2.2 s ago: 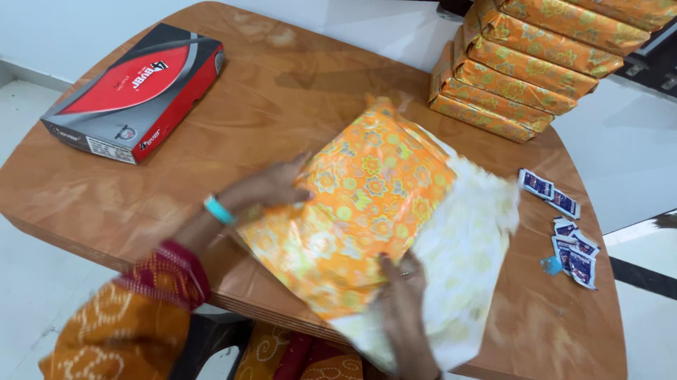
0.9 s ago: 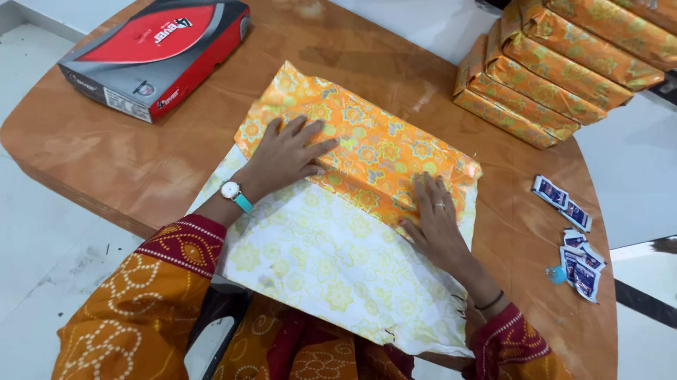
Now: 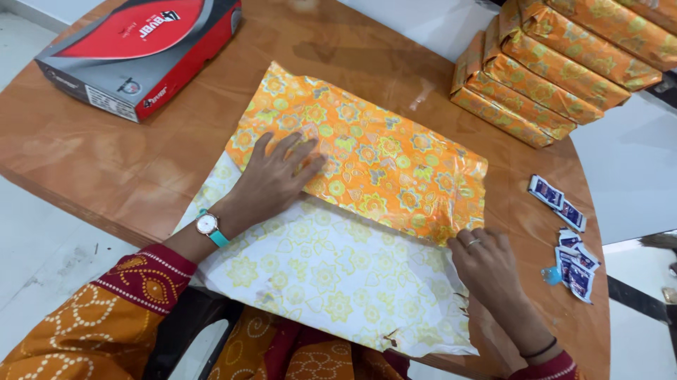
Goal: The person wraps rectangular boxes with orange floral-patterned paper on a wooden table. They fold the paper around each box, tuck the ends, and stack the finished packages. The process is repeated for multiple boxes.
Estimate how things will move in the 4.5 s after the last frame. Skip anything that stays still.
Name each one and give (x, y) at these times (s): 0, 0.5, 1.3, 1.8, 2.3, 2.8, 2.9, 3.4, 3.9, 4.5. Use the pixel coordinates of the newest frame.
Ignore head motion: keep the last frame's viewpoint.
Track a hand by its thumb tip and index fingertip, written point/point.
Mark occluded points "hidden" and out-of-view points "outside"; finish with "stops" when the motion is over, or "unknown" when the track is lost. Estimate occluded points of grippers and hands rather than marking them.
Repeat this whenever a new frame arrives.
box in orange floral wrapping paper: (355, 174) (354, 167) (347, 161) (346, 168) (349, 174) (356, 173) (353, 173) (349, 164) (348, 161) (348, 147)
left hand: (310, 194)/(320, 160) (316, 165)/(325, 155) (288, 188)/(277, 152) (296, 183)/(303, 165) (297, 197)/(293, 198) (294, 199)/(294, 197) (294, 199)/(294, 195) (273, 202)/(281, 163) (301, 287)/(311, 271) (356, 85)/(352, 80)
right hand: (454, 253)/(449, 236) (418, 219)/(423, 190) (410, 219)/(422, 190) (429, 217)/(422, 203) (432, 236)/(428, 224) (456, 249)/(448, 237) (450, 245)/(448, 230) (389, 210)/(387, 173) (392, 204)/(387, 168) (443, 168)/(419, 178)

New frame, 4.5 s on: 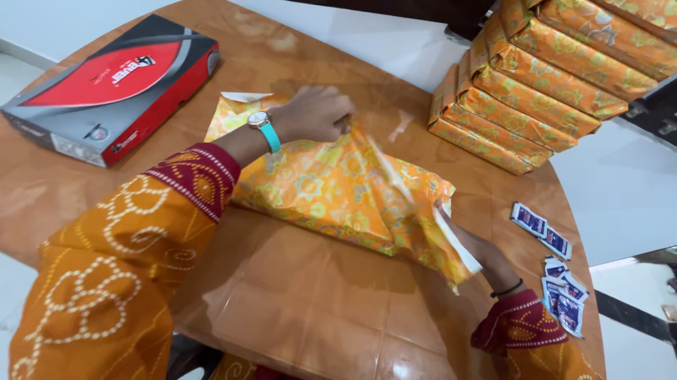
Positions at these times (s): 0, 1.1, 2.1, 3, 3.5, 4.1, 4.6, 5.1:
box in orange floral wrapping paper: (338, 188) (346, 247) (372, 263) (375, 265) (381, 271) (363, 248) (364, 241) (363, 228)
left hand: (344, 130)/(340, 125) (313, 213)/(305, 203) (417, 196)/(405, 161) (404, 127)/(395, 121) (343, 311)/(323, 254) (343, 328)/(350, 282) (314, 280)/(326, 246) (453, 328)/(464, 315)
right hand: (436, 206)/(412, 214) (462, 169)/(476, 164) (388, 292)/(399, 255) (392, 302)/(424, 264) (411, 320)/(427, 271) (398, 333)/(396, 271) (396, 313)/(400, 278) (389, 301)/(398, 270)

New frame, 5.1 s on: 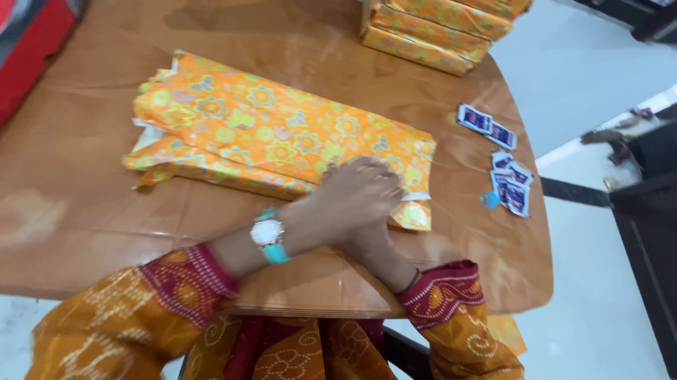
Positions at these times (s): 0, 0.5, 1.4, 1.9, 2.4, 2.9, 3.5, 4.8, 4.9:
box in orange floral wrapping paper: (286, 137) (284, 135) (281, 140) (270, 133) (299, 151) (288, 149) (282, 160) (274, 152) (277, 150)
left hand: (384, 211)/(392, 198) (474, 249)/(476, 212) (479, 242)/(464, 230) (478, 254)/(490, 244) (492, 273)/(492, 260) (353, 199)/(355, 175) (248, 196)/(213, 159) (328, 214)/(324, 204) (331, 215)/(331, 207)
right hand: (325, 204)/(328, 172) (339, 204)/(343, 174) (340, 206)/(343, 178) (341, 209)/(343, 182) (328, 203)/(330, 178) (316, 190)/(321, 166) (322, 167)/(329, 163) (349, 169)/(350, 159) (350, 169)/(350, 160)

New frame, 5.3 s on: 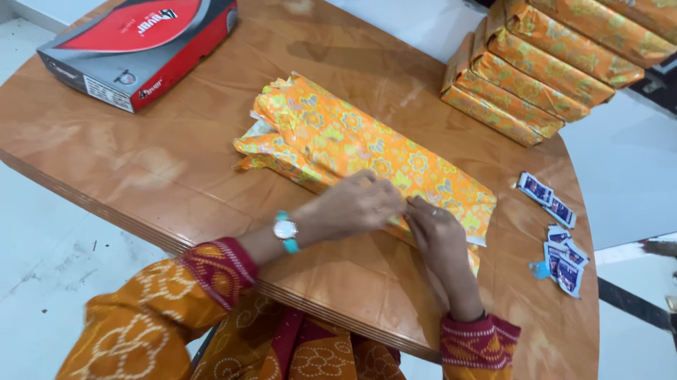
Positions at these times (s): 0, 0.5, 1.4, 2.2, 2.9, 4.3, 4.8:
box in orange floral wrapping paper: (368, 167) (368, 167) (365, 168) (380, 140) (486, 50) (451, 67) (445, 61)
left hand: (379, 222)/(389, 205) (323, 192)/(331, 163) (337, 204)/(344, 168) (363, 145)/(313, 85) (456, 5)/outside outside outside
right hand: (408, 215)/(410, 204) (403, 228)/(411, 213) (392, 265)/(402, 226) (417, 129)/(422, 111) (552, 71)/(663, 31) (562, 17)/outside outside

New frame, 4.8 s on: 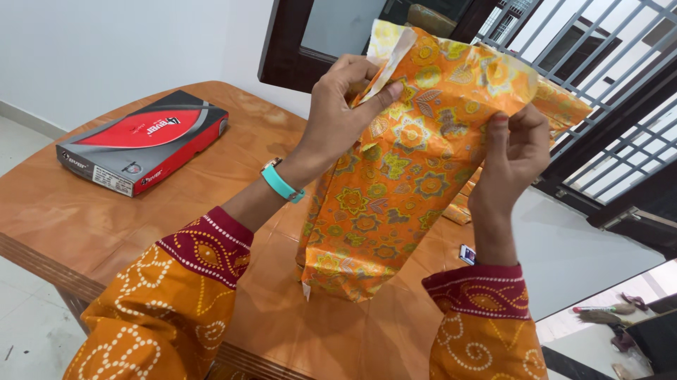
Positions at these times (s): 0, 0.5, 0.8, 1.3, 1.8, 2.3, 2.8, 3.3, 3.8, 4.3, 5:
box in orange floral wrapping paper: (400, 167) (398, 163) (394, 164) (395, 167) (389, 172) (388, 180) (383, 210) (384, 220) (379, 223) (381, 217) (366, 193)
left hand: (399, 89)/(387, 86) (396, 84)/(386, 86) (395, 87)/(385, 91) (393, 110)/(388, 95) (389, 102)/(372, 72) (392, 130)/(392, 121) (373, 174)/(398, 157) (373, 177)/(408, 177) (363, 199)/(392, 193) (365, 203)/(369, 189) (413, 137)/(411, 96)
right hand: (501, 113)/(506, 116) (534, 72)/(533, 78) (534, 82)/(526, 80) (466, 143)/(462, 126) (458, 132)/(475, 106) (441, 147)/(442, 113) (450, 176)/(449, 164) (435, 193)/(435, 178) (425, 212)/(423, 199) (437, 192)/(474, 162) (431, 214)/(489, 184)

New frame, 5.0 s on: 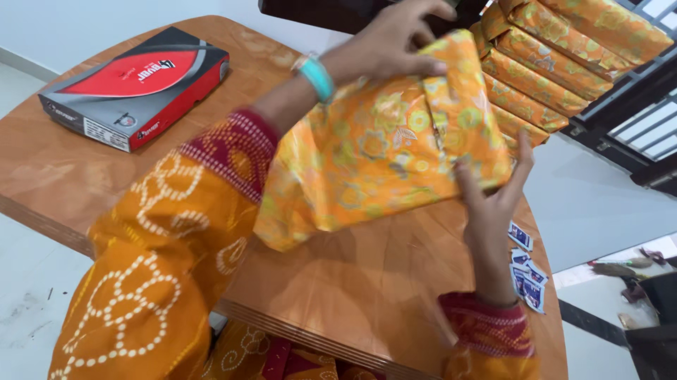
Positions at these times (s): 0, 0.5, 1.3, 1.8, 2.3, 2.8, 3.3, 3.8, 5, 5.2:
box in orange floral wrapping paper: (381, 142) (329, 206) (322, 194) (319, 195) (321, 189) (328, 201) (327, 200) (324, 201) (329, 201) (331, 202)
left hand: (439, 75)/(441, 21) (407, 206)/(414, 198) (428, 220)/(425, 201) (502, 304)/(513, 284) (490, 233)/(513, 228) (385, 212)/(404, 212) (391, 223)/(405, 215) (392, 228)/(394, 216) (325, 241)/(310, 230) (328, 234)/(319, 224)
right hand: (454, 167)/(528, 132) (409, 248)/(438, 234) (396, 227)/(403, 206) (395, 230)/(406, 210) (397, 239)/(412, 206) (427, 229)/(421, 211) (394, 240)/(407, 214) (408, 232)/(408, 205) (424, 188)/(430, 171) (437, 180)/(431, 170)

